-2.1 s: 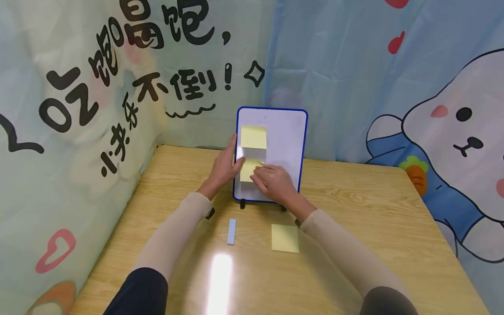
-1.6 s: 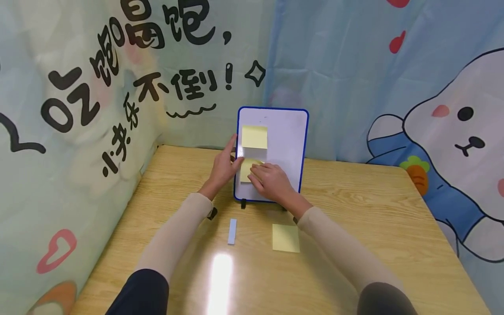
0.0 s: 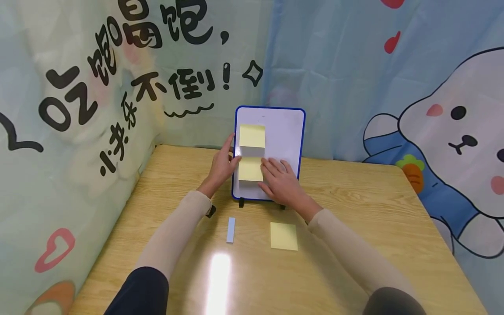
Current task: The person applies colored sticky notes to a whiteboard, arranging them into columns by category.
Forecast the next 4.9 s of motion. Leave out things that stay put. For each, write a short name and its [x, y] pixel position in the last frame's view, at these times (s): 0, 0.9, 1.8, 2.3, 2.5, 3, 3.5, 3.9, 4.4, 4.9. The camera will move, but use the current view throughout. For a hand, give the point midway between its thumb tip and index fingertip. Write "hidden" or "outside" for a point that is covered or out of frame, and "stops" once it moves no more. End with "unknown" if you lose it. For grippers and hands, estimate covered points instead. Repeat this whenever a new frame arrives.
left hand: [255, 145] [255, 145] [256, 145] [247, 149] [236, 155] [223, 179] unknown
right hand: [276, 174] [260, 173] [278, 175] [286, 179] [301, 177] [332, 180] [336, 191] [332, 194] [332, 196] [328, 195]

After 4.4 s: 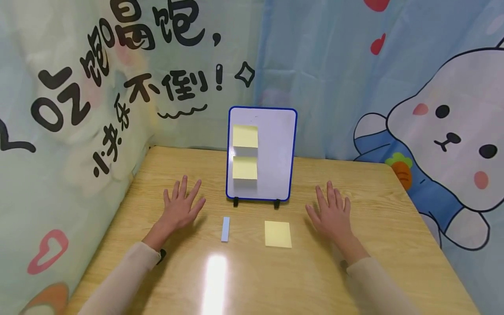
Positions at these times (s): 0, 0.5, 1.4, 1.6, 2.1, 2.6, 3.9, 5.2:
right hand: [325, 194] [321, 193] [259, 204] [248, 214] [242, 229] [241, 228] [241, 222] [241, 214]

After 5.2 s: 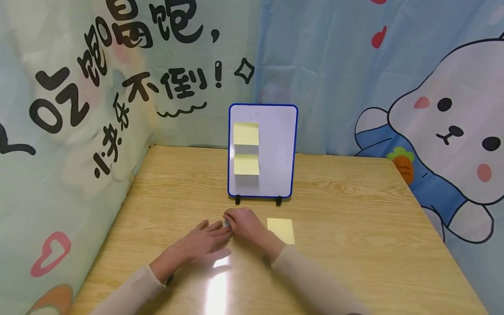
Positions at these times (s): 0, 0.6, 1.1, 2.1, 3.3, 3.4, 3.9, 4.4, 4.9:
narrow blue sticky note: [228, 222] [230, 218] [232, 214] [243, 206] [278, 195] [279, 191] [280, 172] [278, 154] [278, 133]
right hand: [243, 212] [250, 207] [253, 202] [264, 198] [296, 189] [297, 185] [299, 169] [298, 154] [296, 137]

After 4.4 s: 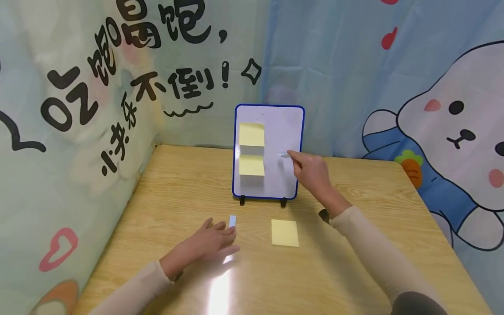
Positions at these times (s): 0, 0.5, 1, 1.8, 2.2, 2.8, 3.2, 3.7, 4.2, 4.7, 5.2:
narrow blue sticky note: [284, 155] [284, 134] [284, 131] [281, 138] [279, 139] [280, 141] hidden hidden hidden hidden hidden
left hand: [255, 234] [256, 232] [254, 230] [257, 205] [276, 162] [292, 147] [297, 145] stops
right hand: [304, 155] [303, 138] [301, 134] [296, 146] [294, 147] [293, 148] stops

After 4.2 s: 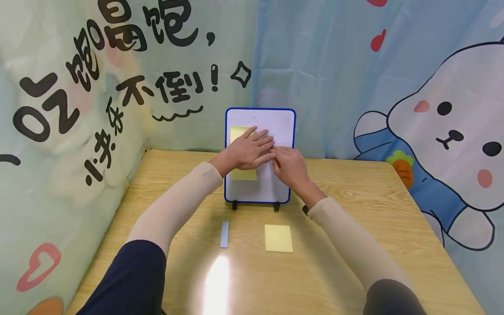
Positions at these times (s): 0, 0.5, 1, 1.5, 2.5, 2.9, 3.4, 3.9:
right hand: [286, 154] [288, 154] [287, 154] [287, 155] [333, 181] [332, 191] [330, 198] [329, 200]

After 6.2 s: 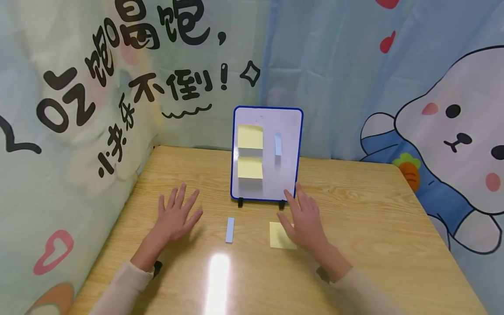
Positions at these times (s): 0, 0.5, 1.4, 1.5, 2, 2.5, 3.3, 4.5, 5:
left hand: [220, 199] [227, 206] unknown
right hand: [296, 201] [253, 213] [246, 233] [246, 233] [247, 233] [247, 233] [249, 235] [246, 218] [247, 213]

